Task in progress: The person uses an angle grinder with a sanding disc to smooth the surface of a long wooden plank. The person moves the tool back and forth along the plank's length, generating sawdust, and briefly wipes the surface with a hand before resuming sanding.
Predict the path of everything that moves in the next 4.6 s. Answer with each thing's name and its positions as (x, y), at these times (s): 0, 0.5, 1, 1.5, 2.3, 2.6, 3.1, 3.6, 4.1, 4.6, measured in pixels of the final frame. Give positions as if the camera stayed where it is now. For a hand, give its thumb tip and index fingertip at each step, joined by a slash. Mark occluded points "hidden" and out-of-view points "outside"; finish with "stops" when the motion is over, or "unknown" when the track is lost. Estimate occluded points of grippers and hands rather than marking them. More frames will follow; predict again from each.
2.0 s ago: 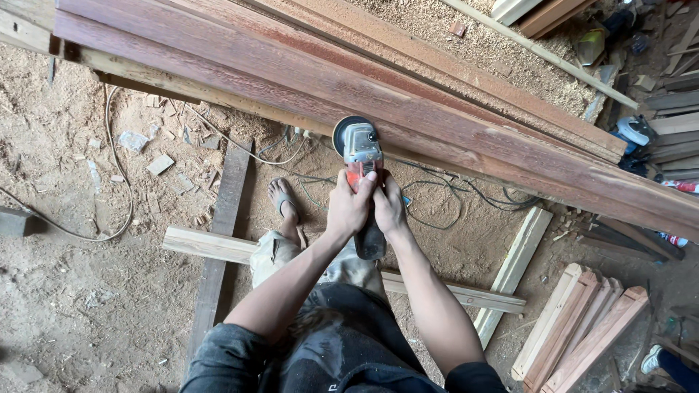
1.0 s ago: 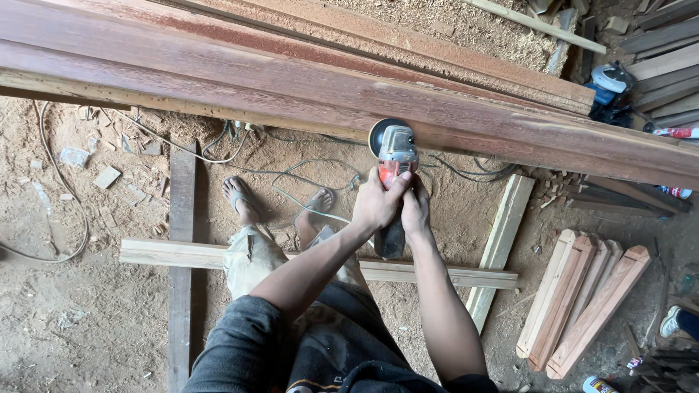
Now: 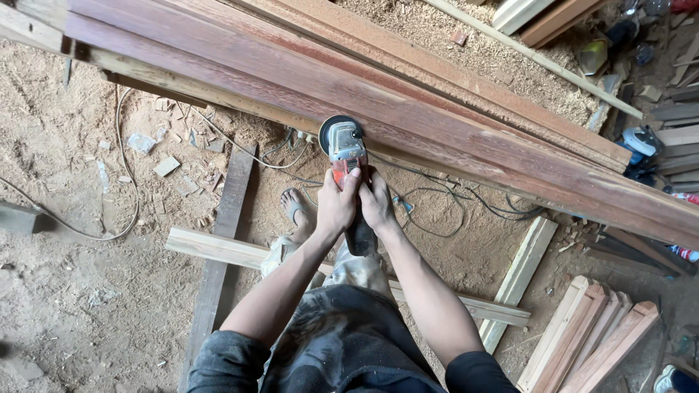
red and grey angle grinder: (348, 167) (330, 155) (447, 195) (524, 222) (403, 181) (409, 184) (481, 209) (520, 221) (565, 232) (521, 217)
left hand: (359, 175)/(348, 183) (339, 161)/(329, 172) (465, 205)/(441, 210) (547, 236)/(511, 234) (413, 193)/(398, 196) (418, 195)/(404, 194) (498, 220)/(473, 222) (544, 234)/(513, 237) (592, 246)/(551, 243) (544, 230)/(512, 229)
right hand: (359, 178)/(354, 173) (341, 170)/(337, 161) (457, 206)/(446, 202) (526, 233)/(515, 231) (411, 195)/(406, 183) (419, 199)/(413, 184) (491, 219)/(479, 218) (526, 231)/(513, 227) (568, 241)/(556, 235) (525, 227)/(514, 222)

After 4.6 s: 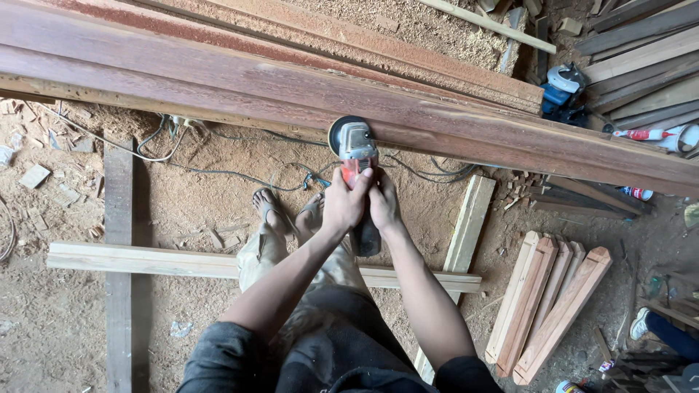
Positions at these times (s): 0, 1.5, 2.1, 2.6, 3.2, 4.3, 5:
red and grey angle grinder: (358, 167) (419, 181) (463, 184) (372, 169) (349, 170) (488, 190) (447, 181)
left hand: (371, 176)/(355, 183) (436, 191)/(415, 197) (486, 196)/(453, 197) (387, 178)/(371, 184) (361, 178)/(348, 188) (511, 200)/(480, 206) (468, 189)/(442, 196)
right hand: (368, 177)/(360, 175) (431, 191)/(421, 190) (467, 194)/(459, 189) (384, 176)/(373, 175) (360, 179)/(354, 174) (493, 201)/(487, 200) (457, 188)/(446, 187)

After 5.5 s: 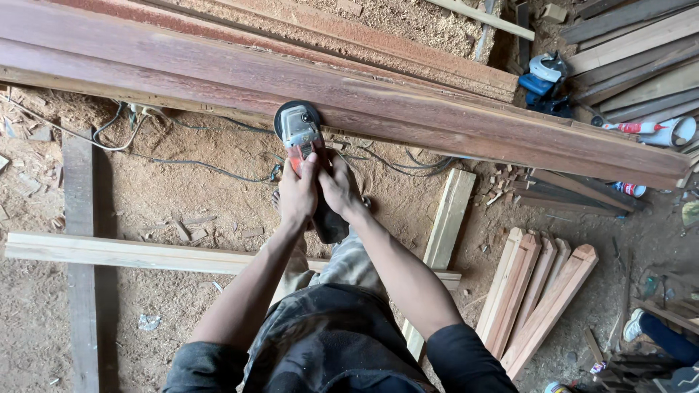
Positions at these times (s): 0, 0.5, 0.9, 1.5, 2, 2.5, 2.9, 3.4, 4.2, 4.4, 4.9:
red and grey angle grinder: (305, 152) (384, 167) (419, 175) (472, 186) (512, 188) (433, 174) (361, 159) (437, 174) (493, 184) (512, 188) (528, 192)
left hand: (316, 160)/(308, 171) (399, 176)/(380, 184) (436, 184)/(413, 193) (492, 196)/(464, 203) (537, 200)/(500, 200) (452, 183)/(428, 192) (376, 168)/(361, 175) (456, 183)/(433, 192) (517, 193)/(489, 201) (536, 197)/(504, 204) (558, 203)/(523, 207)
right hand: (312, 160)/(311, 154) (395, 174)/(386, 171) (426, 185)/(421, 184) (478, 196)/(471, 194) (518, 196)/(508, 191) (445, 179)/(434, 184) (370, 166)/(364, 162) (447, 182)/(434, 182) (502, 192)/(490, 192) (519, 195)/(508, 194) (531, 202)/(521, 195)

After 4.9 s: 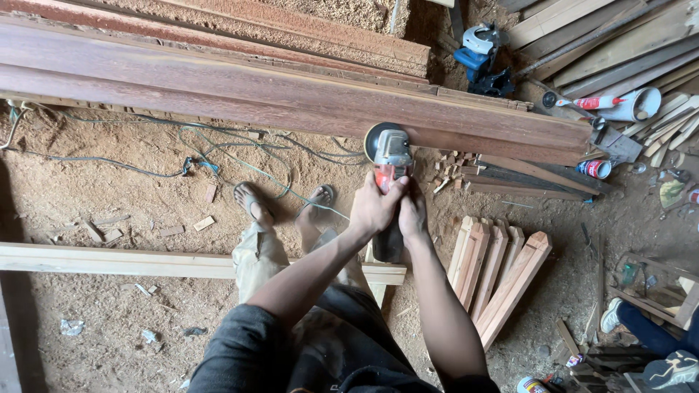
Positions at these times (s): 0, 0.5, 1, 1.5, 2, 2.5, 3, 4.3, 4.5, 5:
red and grey angle grinder: (391, 174) (289, 160) (286, 160) (339, 167) (386, 173) (386, 173) (268, 162) (391, 173) (407, 176) (447, 182)
left hand: (406, 185)/(385, 191) (299, 168)/(292, 177) (295, 169)/(288, 179) (349, 177)/(334, 187) (401, 182)/(379, 192) (400, 184)/(382, 188) (275, 168)/(273, 177) (406, 182)/(388, 189) (422, 185)/(402, 193) (468, 191)/(442, 199)
right hand: (399, 185)/(394, 178) (302, 166)/(296, 165) (298, 168)/(292, 169) (355, 178)/(347, 178) (396, 183)/(393, 177) (394, 185)/(392, 180) (279, 167)/(280, 165) (406, 182)/(398, 179) (418, 185)/(413, 180) (457, 193)/(448, 187)

